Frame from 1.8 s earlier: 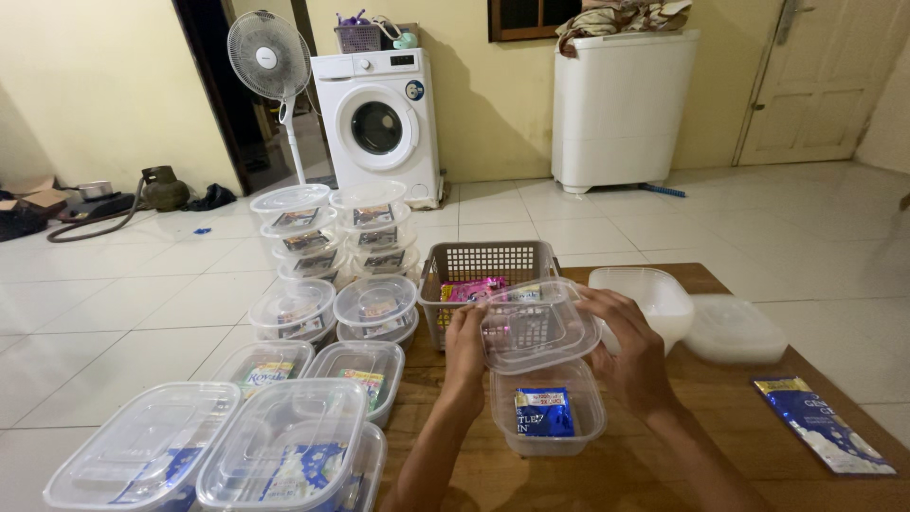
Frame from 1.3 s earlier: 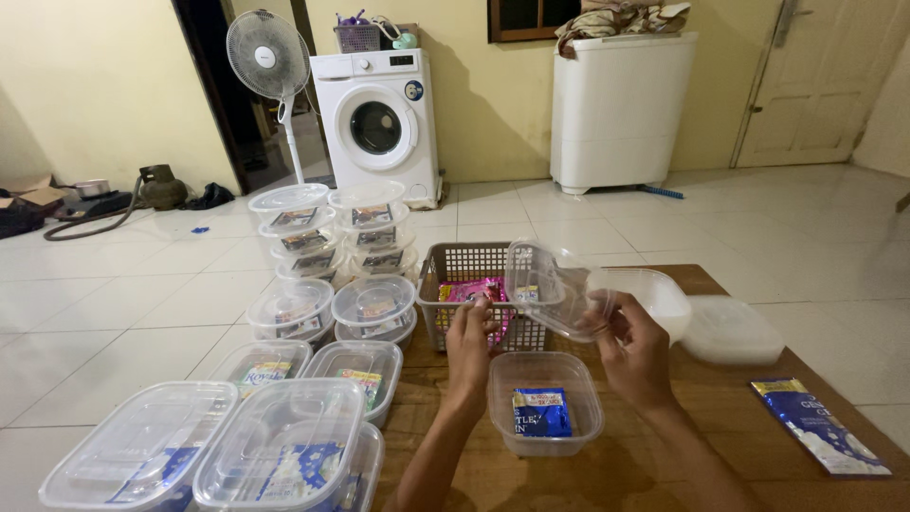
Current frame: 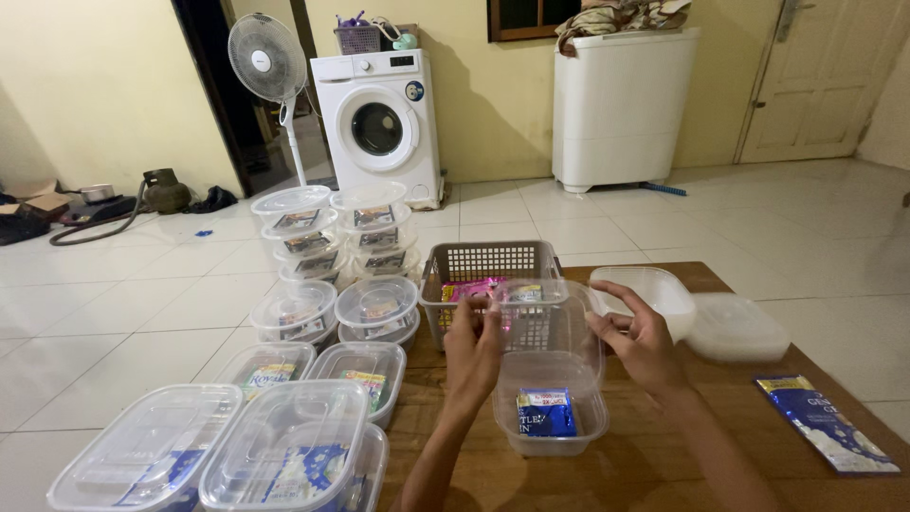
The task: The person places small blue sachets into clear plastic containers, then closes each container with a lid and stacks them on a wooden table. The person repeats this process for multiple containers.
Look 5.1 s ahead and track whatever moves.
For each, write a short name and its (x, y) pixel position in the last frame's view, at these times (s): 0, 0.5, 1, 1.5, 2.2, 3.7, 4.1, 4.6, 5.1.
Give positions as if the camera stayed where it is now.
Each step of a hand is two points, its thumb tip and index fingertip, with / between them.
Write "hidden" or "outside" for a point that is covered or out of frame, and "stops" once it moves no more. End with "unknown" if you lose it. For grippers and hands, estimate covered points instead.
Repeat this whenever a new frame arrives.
clear plastic lid: (545, 330) (547, 394) (549, 391) (557, 391) (549, 400) (503, 388) (460, 390) (444, 391) (446, 391)
clear plastic container with blue sachet: (550, 408) (550, 408) (550, 408) (555, 406) (549, 412) (504, 399) (461, 402) (446, 403) (447, 402)
left hand: (493, 304)/(495, 310) (491, 357)/(489, 366) (493, 359)/(487, 356) (533, 361)/(516, 351) (537, 365)/(517, 350) (554, 381)/(537, 344) (526, 391)/(494, 344) (507, 389)/(481, 346) (512, 375)/(491, 334)
right hand: (589, 317)/(589, 286) (579, 360)/(575, 358) (578, 354)/(574, 354) (577, 352)/(572, 351) (551, 359)/(560, 362) (558, 352)/(543, 349) (608, 313)/(605, 298) (643, 313)/(640, 309) (652, 303)/(648, 295)

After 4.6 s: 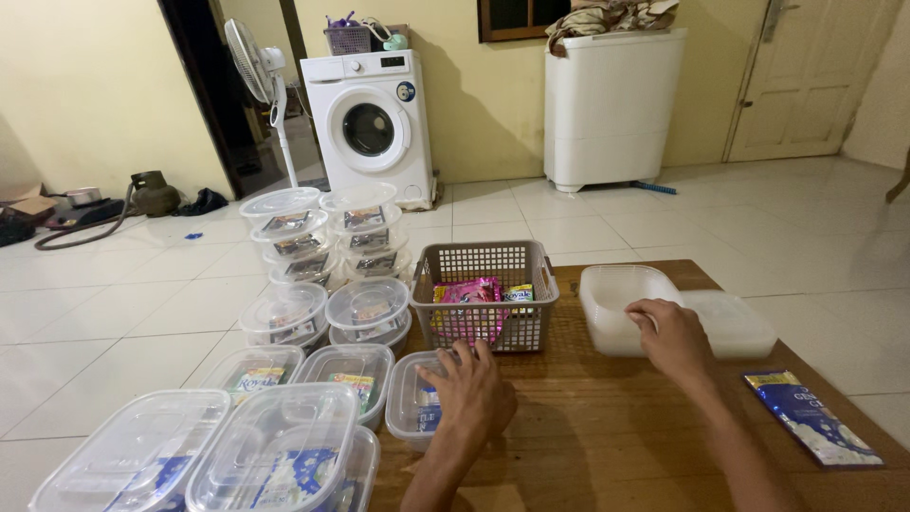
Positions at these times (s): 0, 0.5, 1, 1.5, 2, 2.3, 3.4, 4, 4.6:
empty clear plastic container: (630, 300) (632, 295) (585, 289) (527, 312) (549, 311) (548, 312) (550, 276) (551, 278) (544, 281)
left hand: (500, 391)/(473, 348) (505, 377)/(483, 336) (504, 316)/(501, 317) (487, 315)/(479, 298) (502, 315)/(492, 289) (501, 313)/(491, 289) (529, 318)/(506, 273) (528, 321)/(507, 276) (516, 316)/(504, 280)
right hand: (634, 313)/(631, 309) (642, 303)/(638, 295) (592, 314)/(591, 304) (556, 348)/(551, 343) (594, 311)/(604, 279) (592, 312)/(602, 279) (594, 311)/(598, 284) (589, 307)/(599, 277) (585, 312)/(596, 286)

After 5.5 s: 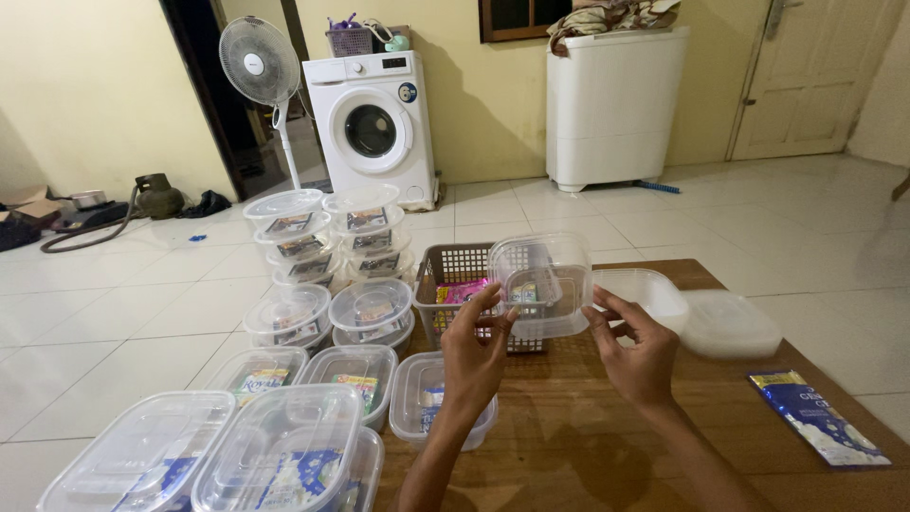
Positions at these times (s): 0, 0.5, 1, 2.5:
empty clear plastic container: (540, 284) (556, 286) (566, 290) (541, 272)
left hand: (515, 313)/(498, 282) (542, 334)/(533, 302) (556, 348)/(553, 315) (524, 323)/(496, 279)

